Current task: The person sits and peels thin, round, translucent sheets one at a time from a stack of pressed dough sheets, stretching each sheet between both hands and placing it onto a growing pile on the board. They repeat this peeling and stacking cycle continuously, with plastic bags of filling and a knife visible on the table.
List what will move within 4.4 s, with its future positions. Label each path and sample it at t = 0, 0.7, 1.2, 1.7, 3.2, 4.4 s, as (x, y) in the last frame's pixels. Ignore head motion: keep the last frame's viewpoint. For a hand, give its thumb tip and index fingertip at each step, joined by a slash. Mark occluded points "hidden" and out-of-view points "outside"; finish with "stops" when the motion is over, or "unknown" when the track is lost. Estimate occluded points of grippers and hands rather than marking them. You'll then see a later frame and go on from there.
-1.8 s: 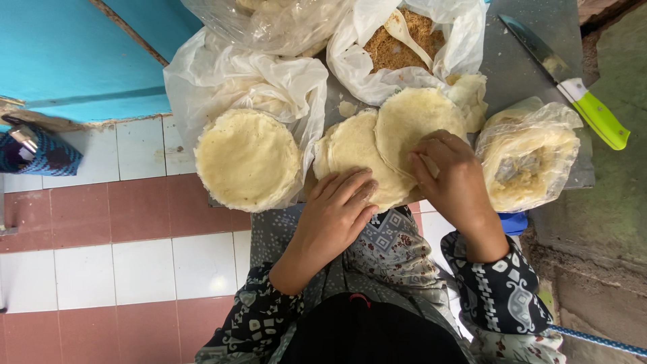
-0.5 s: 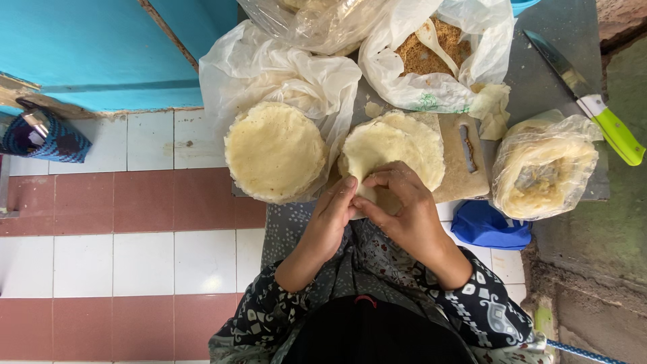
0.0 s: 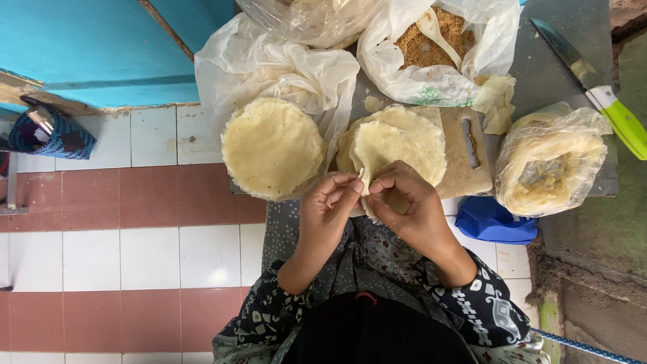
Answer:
thin round dough sheet: (382, 157) (394, 172) (419, 162) (583, 182) (276, 145) (276, 145)
left hand: (356, 187)/(359, 176) (353, 183)/(358, 180) (352, 164)/(366, 164) (402, 146)/(393, 133) (239, 131)/(213, 109) (387, 194)/(377, 175)
right hand: (370, 201)/(375, 192) (410, 181)/(410, 176) (479, 165)/(477, 162) (612, 157)/(611, 153) (338, 119)/(337, 105) (407, 176)/(402, 169)

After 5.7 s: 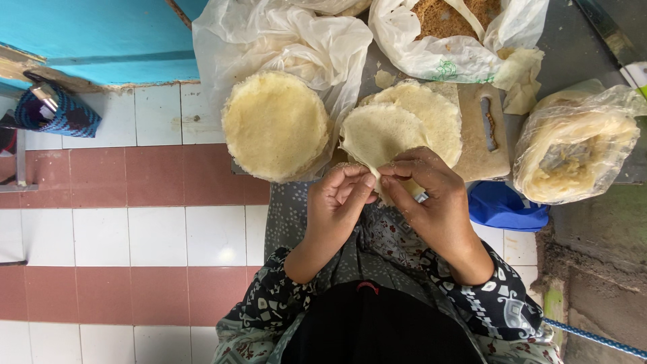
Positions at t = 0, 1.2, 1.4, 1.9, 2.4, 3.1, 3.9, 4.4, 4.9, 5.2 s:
thin round dough sheet: (380, 144) (370, 167) (366, 169) (372, 163) (263, 156) (331, 219) (345, 247) (329, 234) (319, 231) (331, 227)
thin round dough sheet: hidden (396, 150) (398, 155) (445, 161) (520, 103) (412, 98) stops
left hand: (369, 182)/(374, 173) (349, 161)/(367, 162) (350, 168)/(369, 157) (317, 163)/(347, 151) (221, 148)/(251, 120) (306, 204)/(311, 196) (331, 239)/(341, 209) (315, 215)/(327, 199) (312, 201)/(325, 191) (314, 205)/(339, 203)
right hand: (386, 181)/(386, 165) (422, 159)/(417, 154) (427, 157)/(422, 145) (491, 152)/(490, 138) (549, 94)/(551, 84) (342, 228)/(330, 200) (357, 222)/(348, 210) (349, 231)/(342, 217) (338, 232)/(325, 214) (348, 215)/(345, 207)

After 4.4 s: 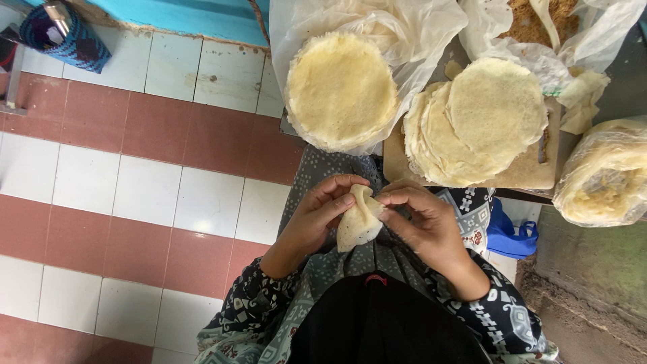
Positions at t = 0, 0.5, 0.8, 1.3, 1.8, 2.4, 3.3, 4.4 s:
thin round dough sheet: (359, 217) (349, 213) (356, 213) (333, 208) (366, 166) (345, 84) (345, 88) (339, 95)
thin round dough sheet: (495, 105) (495, 105) (495, 105) (495, 105) (495, 105) (495, 105) (480, 104) (469, 133)
left hand: (352, 197)/(364, 184) (346, 184)/(359, 176) (342, 188)/(365, 191) (318, 211)/(327, 203) (327, 178)/(334, 162) (307, 62)/(301, 55) (373, 110)/(360, 57) (406, 149)/(414, 142)
right hand: (384, 218)/(380, 203) (378, 215)/(372, 195) (383, 203)/(383, 194) (381, 208)/(379, 190) (396, 169)/(384, 149) (369, 54)/(367, 47) (474, 102)/(472, 85) (440, 186)/(444, 171)

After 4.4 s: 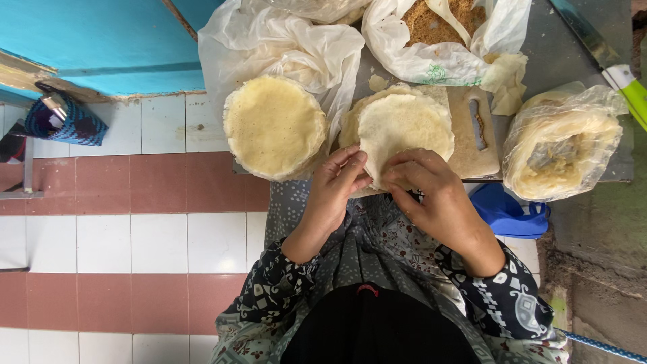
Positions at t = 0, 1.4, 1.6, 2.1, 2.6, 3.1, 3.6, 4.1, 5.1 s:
thin round dough sheet: (402, 131) (406, 138) (405, 144) (401, 139) (457, 139) (565, 116) (429, 188) (284, 132) (276, 117)
thin round dough sheet: hidden (379, 153) (394, 164) (379, 152) (393, 146) (422, 122) (383, 113) stops
left hand: (360, 157)/(369, 148) (368, 147)/(372, 141) (383, 157)/(388, 149) (390, 154)/(386, 134) (354, 132)/(364, 130) (358, 120)/(367, 120) (415, 167)/(419, 130) (255, 126)/(243, 97) (312, 123)/(282, 83)
right hand: (391, 187)/(390, 172) (419, 148)/(423, 129) (408, 144)/(407, 136) (407, 155)/(412, 142) (504, 139)/(498, 125) outside (510, 180)/(504, 162) (307, 80)/(303, 73) (350, 89)/(349, 71)

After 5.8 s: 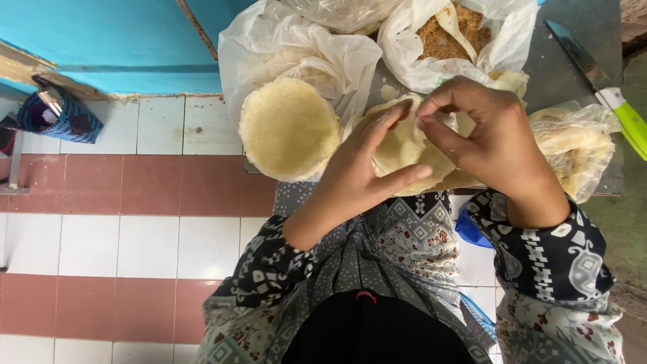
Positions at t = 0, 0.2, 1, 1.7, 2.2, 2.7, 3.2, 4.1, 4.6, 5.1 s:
thin round dough sheet: (412, 147) (417, 160) (279, 106) (279, 117) (291, 124) stops
thin round dough sheet: hidden hidden hidden hidden hidden (408, 138) (401, 146) (400, 155) (413, 158) (422, 166)
thin round dough sheet: hidden hidden hidden hidden (401, 138) (417, 129) (416, 134) (425, 140) (453, 150) (437, 182)
left hand: (422, 170)/(405, 106) (414, 151)/(410, 112) (276, 142)/(278, 131) (274, 159)/(274, 141) (326, 131)/(307, 91) (383, 188)/(387, 168) (392, 166)/(393, 151) (384, 166)/(388, 164) (386, 149)/(392, 142) (425, 162)/(427, 131)
right hand: (424, 123)/(424, 111) (424, 113)/(423, 103) (322, 119)/(315, 117) (328, 159)/(325, 149) (407, 163)/(405, 150) (423, 147)/(425, 145) (408, 164)/(415, 156) (436, 148)/(435, 146) (486, 161)/(485, 155) (446, 184)/(445, 154)

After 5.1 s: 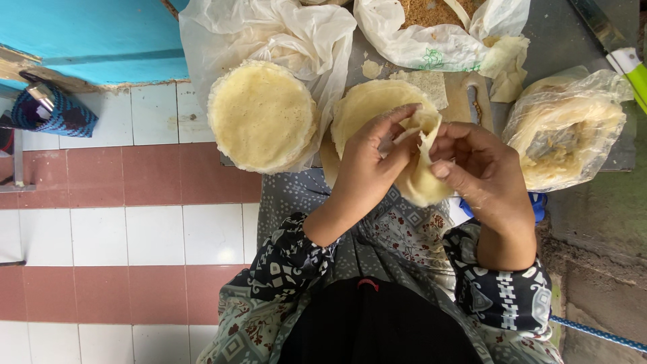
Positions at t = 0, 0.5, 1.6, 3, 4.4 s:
thin round dough sheet: (410, 147) (398, 170) (259, 140) (255, 100) (260, 110)
thin round dough sheet: (427, 164) (422, 185) (531, 108) (401, 87) (407, 103)
left hand: (414, 142)/(415, 107) (410, 158)/(405, 117) (241, 141)/(250, 127) (266, 160)/(268, 146) (402, 123)/(395, 92)
right hand: (436, 166)/(437, 131) (442, 164)/(430, 147) (568, 101)/(570, 71) (321, 123)/(305, 114) (424, 101)/(418, 95)

